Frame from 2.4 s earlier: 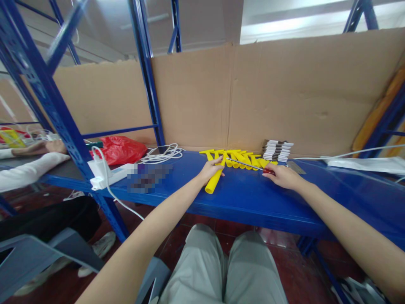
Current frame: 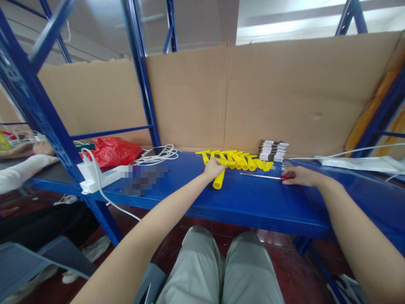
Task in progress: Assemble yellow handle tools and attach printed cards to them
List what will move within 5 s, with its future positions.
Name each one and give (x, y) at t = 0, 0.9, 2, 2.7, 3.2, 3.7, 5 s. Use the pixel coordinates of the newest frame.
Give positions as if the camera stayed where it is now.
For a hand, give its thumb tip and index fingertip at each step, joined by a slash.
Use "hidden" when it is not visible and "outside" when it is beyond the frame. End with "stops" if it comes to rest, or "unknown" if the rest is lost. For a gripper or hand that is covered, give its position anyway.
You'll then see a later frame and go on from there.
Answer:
yellow T-shaped scraper: (220, 175) (224, 175) (224, 176) (225, 177) (224, 176) (225, 175) (211, 157)
black and white printed card: hidden hidden hidden (282, 142) (262, 136) (241, 148) (237, 149)
left hand: (223, 167)/(221, 166) (214, 160)/(215, 160) (217, 164)/(219, 162) (217, 166)/(220, 164) (219, 161)/(221, 160) (222, 163)/(221, 167) (208, 147)/(209, 153)
right hand: (282, 183)/(281, 182) (277, 181)/(276, 178) (278, 147)/(286, 145) (282, 141)/(283, 141) (267, 139)/(276, 133) (246, 154)/(252, 157) (245, 153)/(248, 156)

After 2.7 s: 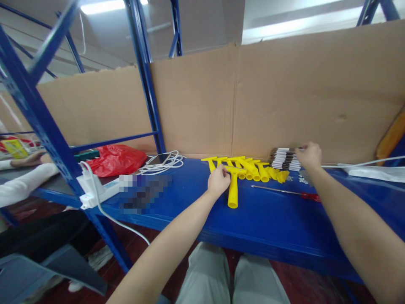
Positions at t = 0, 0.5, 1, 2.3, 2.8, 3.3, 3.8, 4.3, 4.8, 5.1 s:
yellow T-shaped scraper: (234, 187) (233, 187) (233, 185) (219, 165) (219, 163) (241, 172) (243, 177) (248, 183) (249, 186) (251, 186)
black and white printed card: (299, 148) (276, 142) (252, 156) (248, 158) (244, 162) (238, 165) stops
left hand: (225, 175)/(228, 173) (227, 169)/(229, 169) (231, 172)/(229, 177) (215, 155)/(216, 161) (216, 154)/(217, 159) (226, 161)/(225, 161) (228, 160)/(227, 161) (225, 158)/(233, 159) (223, 163)/(228, 160) (224, 162)/(230, 160)
right hand: (298, 147)/(299, 147) (283, 146)/(293, 139) (258, 163)/(264, 166) (257, 163)/(261, 166) (254, 166)/(257, 169) (248, 168)/(254, 172) (246, 169)/(253, 172) (248, 166)/(253, 170) (248, 166)/(254, 170) (249, 165)/(257, 171)

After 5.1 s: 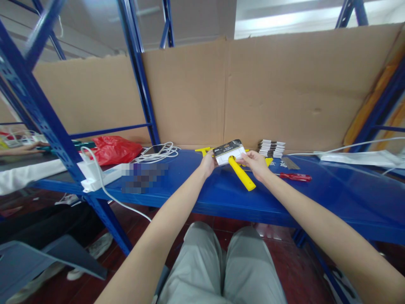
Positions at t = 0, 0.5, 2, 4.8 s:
yellow T-shaped scraper: (240, 171) (246, 174) (240, 176) (382, 180)
black and white printed card: (229, 153) (232, 152) (226, 155) (356, 163)
left hand: (216, 151)/(221, 149) (228, 152)/(228, 153) (219, 156)/(210, 145) (221, 164)/(218, 155)
right hand: (238, 152)/(245, 157) (243, 151)/(248, 155) (228, 166)/(230, 154) (366, 150)/(372, 162)

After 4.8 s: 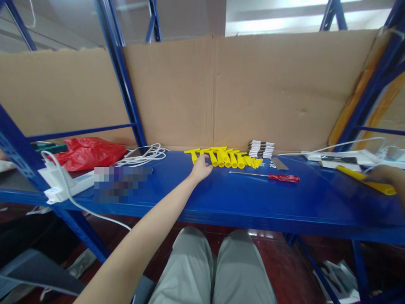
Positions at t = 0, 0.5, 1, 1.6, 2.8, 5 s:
yellow T-shaped handle: (202, 154) (202, 154) (202, 154) (203, 153) (214, 131) (202, 169)
left hand: (211, 166)/(209, 157) (211, 166)/(209, 156) (211, 167)/(214, 160) (211, 164)/(213, 158) (213, 138)/(210, 132) (215, 166)/(221, 160)
right hand: (349, 150)/(354, 161) (348, 168)/(371, 165) unknown

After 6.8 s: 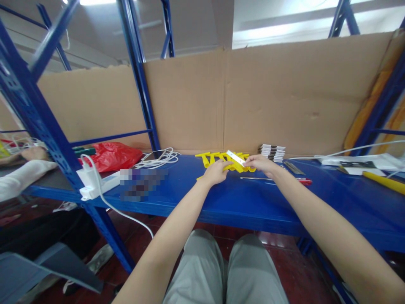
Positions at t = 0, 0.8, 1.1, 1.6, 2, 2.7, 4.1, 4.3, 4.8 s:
metal scraper blade: (236, 158) (242, 165) (245, 168) (250, 170) (250, 167) (243, 164) (241, 164) (241, 165) (243, 167)
left hand: (226, 169)/(232, 163) (229, 172)/(240, 166) (229, 174)/(243, 169) (233, 175)/(248, 171) (234, 173)/(248, 167) (228, 171)/(241, 164) (230, 170)/(241, 165) stops
right hand: (244, 166)/(245, 166) (241, 179)/(247, 179) (242, 172)/(248, 172) (243, 163)/(250, 167) (243, 158)/(250, 164) (239, 168)/(246, 174) (239, 168)/(247, 173) (252, 160)/(252, 166) (269, 165)/(267, 165)

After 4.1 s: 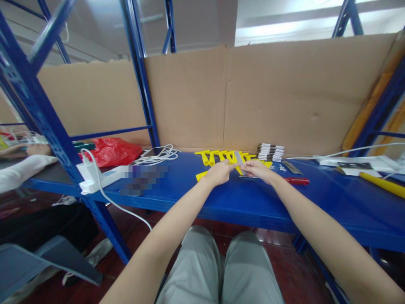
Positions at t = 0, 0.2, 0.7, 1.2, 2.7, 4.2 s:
small yellow clamp plate: hidden hidden (265, 166) (268, 165) (276, 153) (261, 155)
right hand: (239, 166)/(246, 172) (251, 159)/(251, 165) (268, 164)/(266, 165) (265, 167)/(270, 166) (277, 154)/(280, 156) (263, 151)/(262, 151)

